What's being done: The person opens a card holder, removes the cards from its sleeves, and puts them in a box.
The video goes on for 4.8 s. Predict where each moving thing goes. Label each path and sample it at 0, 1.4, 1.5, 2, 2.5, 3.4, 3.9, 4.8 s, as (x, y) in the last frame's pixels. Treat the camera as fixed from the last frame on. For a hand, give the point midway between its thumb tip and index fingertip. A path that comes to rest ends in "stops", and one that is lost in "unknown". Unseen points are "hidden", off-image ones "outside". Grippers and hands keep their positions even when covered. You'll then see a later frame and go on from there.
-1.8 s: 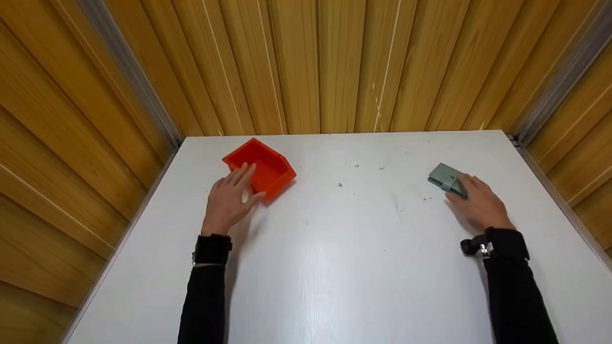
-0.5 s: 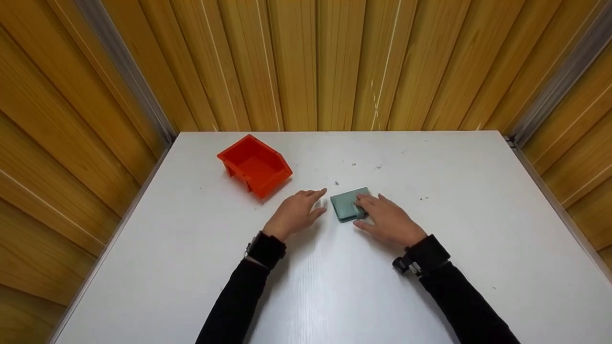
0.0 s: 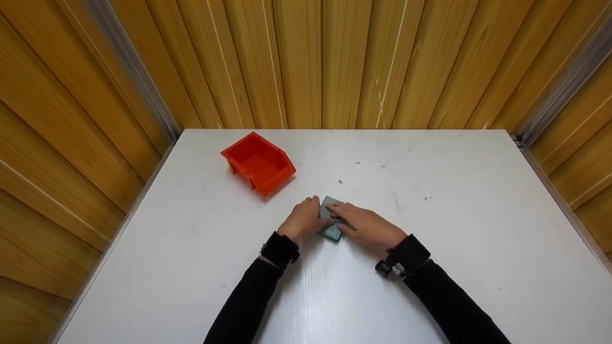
green card holder: (332, 219) (337, 219) (337, 219) (340, 217) (343, 216) stops
left hand: (331, 215) (339, 218) (339, 218) (340, 214) (344, 212) (353, 210) stops
right hand: (338, 219) (345, 224) (345, 225) (347, 219) (353, 219) (358, 220) (358, 221) (368, 222)

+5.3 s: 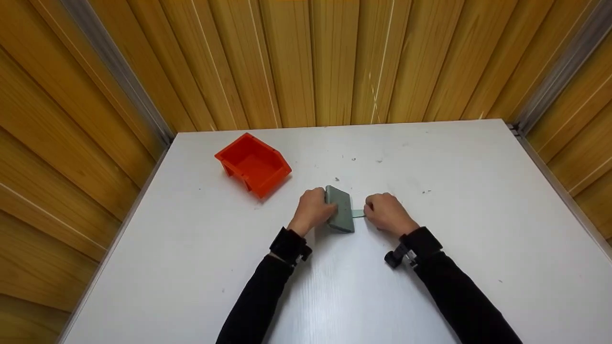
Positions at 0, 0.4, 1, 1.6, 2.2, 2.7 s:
green card holder: (340, 210) (338, 211) (341, 212) (341, 211) (325, 211) (327, 211)
left hand: (336, 207) (333, 209) (349, 209) (349, 204) (311, 205) (310, 213)

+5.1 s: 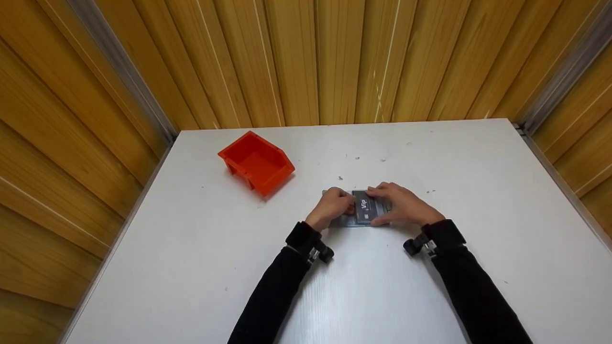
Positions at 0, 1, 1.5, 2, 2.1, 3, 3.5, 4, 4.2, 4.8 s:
black VIP card: (364, 206) (364, 207) (361, 207) (352, 206) (351, 206) (335, 194) (286, 152) (256, 152) (260, 155) (268, 162)
left hand: (360, 203) (364, 206) (359, 207) (351, 207) (349, 207) (332, 195) (284, 155) (256, 153) (260, 156) (269, 165)

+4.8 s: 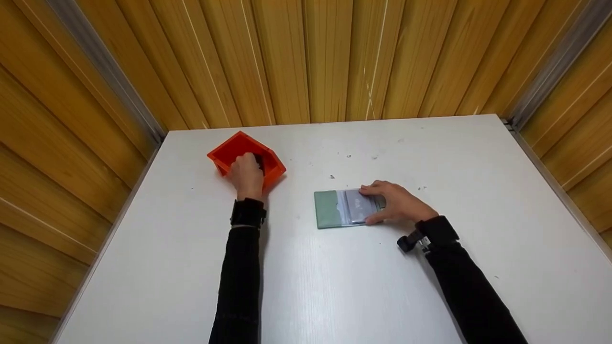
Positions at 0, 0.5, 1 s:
black VIP card: (258, 162) (264, 176) (266, 175)

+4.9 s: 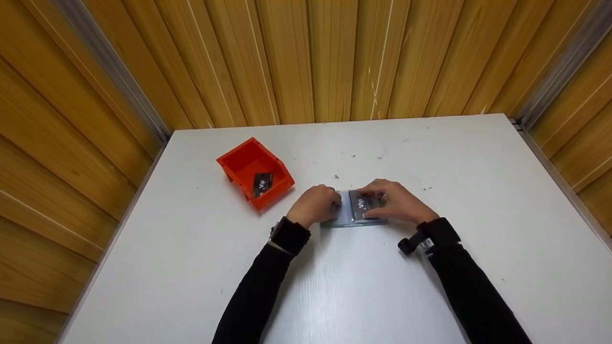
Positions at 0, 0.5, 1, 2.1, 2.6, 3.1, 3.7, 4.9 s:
black VIP card: (361, 205) (361, 205) (361, 205) (361, 205) (361, 205) (357, 205) (337, 203) (254, 155)
left hand: (341, 213) (342, 213) (342, 213) (359, 203) (361, 206) (356, 207) (338, 204) (256, 158)

